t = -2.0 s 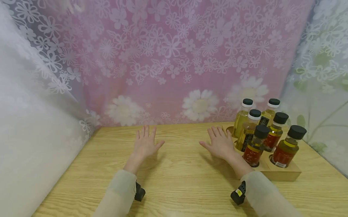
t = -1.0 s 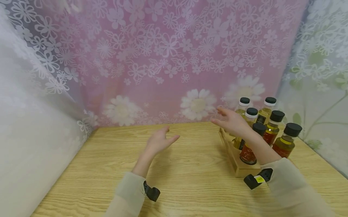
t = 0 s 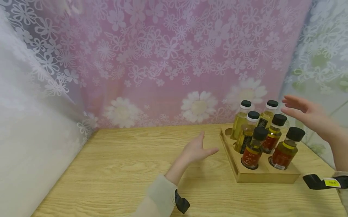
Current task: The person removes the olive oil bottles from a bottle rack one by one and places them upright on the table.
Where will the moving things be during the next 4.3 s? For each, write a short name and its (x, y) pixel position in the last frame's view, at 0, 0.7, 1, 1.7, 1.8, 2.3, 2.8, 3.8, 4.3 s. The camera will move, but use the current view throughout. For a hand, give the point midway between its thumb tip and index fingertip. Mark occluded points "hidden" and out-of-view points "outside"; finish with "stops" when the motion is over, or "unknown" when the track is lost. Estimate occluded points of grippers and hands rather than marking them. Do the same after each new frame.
wooden bottle rack: (261, 161) (261, 161) (261, 161) (262, 161) (262, 161) (262, 162) (254, 162) (226, 159) (214, 159)
white-collared yellow oil bottle: (240, 121) (240, 121) (240, 121) (240, 121) (240, 121) (240, 121) (234, 122) (210, 120) (198, 120)
white-collared yellow oil bottle: (246, 133) (246, 133) (246, 133) (246, 134) (246, 134) (246, 135) (239, 135) (213, 130) (199, 130)
red-labeled dark oil bottle: (253, 149) (253, 149) (253, 149) (254, 150) (254, 150) (253, 150) (246, 150) (216, 149) (203, 149)
white-collared yellow oil bottle: (266, 118) (266, 118) (266, 118) (267, 118) (267, 118) (266, 118) (260, 118) (233, 118) (220, 118)
red-labeled dark oil bottle: (272, 135) (272, 135) (272, 135) (272, 136) (272, 136) (272, 136) (265, 136) (236, 133) (223, 133)
red-labeled dark oil bottle: (286, 150) (286, 150) (286, 150) (286, 150) (286, 150) (286, 151) (278, 150) (246, 148) (232, 148)
left hand: (214, 138) (231, 149) (240, 154) (242, 160) (242, 160) (243, 160) (236, 160) (210, 159) (197, 159)
right hand: (285, 102) (307, 133) (298, 147) (288, 160) (286, 160) (286, 161) (277, 160) (248, 157) (235, 157)

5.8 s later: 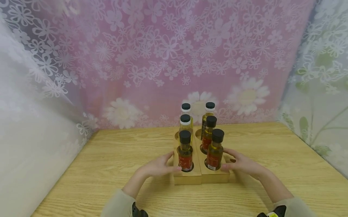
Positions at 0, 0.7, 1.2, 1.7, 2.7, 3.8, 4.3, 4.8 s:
white-collared yellow oil bottle: (186, 115) (186, 115) (186, 115) (187, 116) (179, 114) (147, 119) (136, 127) (132, 129)
left hand: (181, 158) (176, 127) (184, 119) (188, 120) (184, 111) (151, 113) (138, 119) (134, 121)
right hand: (224, 155) (225, 159) (227, 160) stops

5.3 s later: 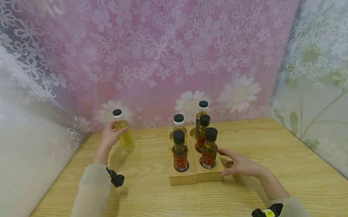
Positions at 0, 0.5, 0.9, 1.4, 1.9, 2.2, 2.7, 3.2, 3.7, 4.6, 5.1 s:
white-collared yellow oil bottle: (179, 128) (179, 128) (179, 128) (179, 128) (179, 128) (179, 128) (179, 128) (179, 128) (179, 128) (172, 124) (156, 130)
left hand: (125, 123) (124, 126) (127, 132) (144, 129) (161, 129) (172, 131) (180, 133) (182, 133) (182, 133) (175, 123) (159, 126)

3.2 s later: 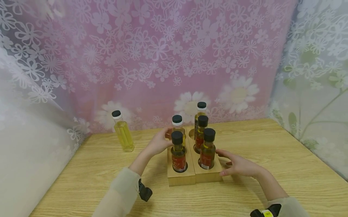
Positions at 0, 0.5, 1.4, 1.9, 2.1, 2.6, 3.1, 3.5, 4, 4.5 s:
white-collared yellow oil bottle: (178, 129) (178, 129) (171, 124) (155, 131) (144, 135) (127, 141) (120, 141) stops
left hand: (180, 134) (181, 134) (174, 124) (158, 126) (147, 130) (130, 134) (123, 135) (121, 135) (119, 135) (120, 146)

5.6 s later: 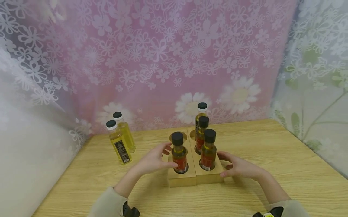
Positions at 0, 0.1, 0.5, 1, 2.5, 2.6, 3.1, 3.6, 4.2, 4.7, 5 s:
red-labeled dark oil bottle: (179, 153) (179, 154) (179, 154) (175, 149) (112, 155) (111, 155) (112, 157) stops
left hand: (179, 152) (182, 153) (188, 153) (183, 147) (120, 150) (119, 151) (118, 154) (118, 153) (112, 151) (140, 142) (157, 133)

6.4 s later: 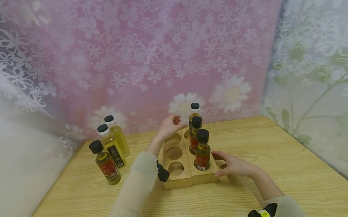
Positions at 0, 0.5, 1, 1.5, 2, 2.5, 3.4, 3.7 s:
white-collared yellow oil bottle: (194, 119) (194, 119) (192, 120) (187, 116) (173, 109) (150, 117) (140, 133) (139, 133)
left hand: (188, 120) (196, 120) (197, 121) (190, 114) (176, 105) (153, 112) (143, 125) (142, 126)

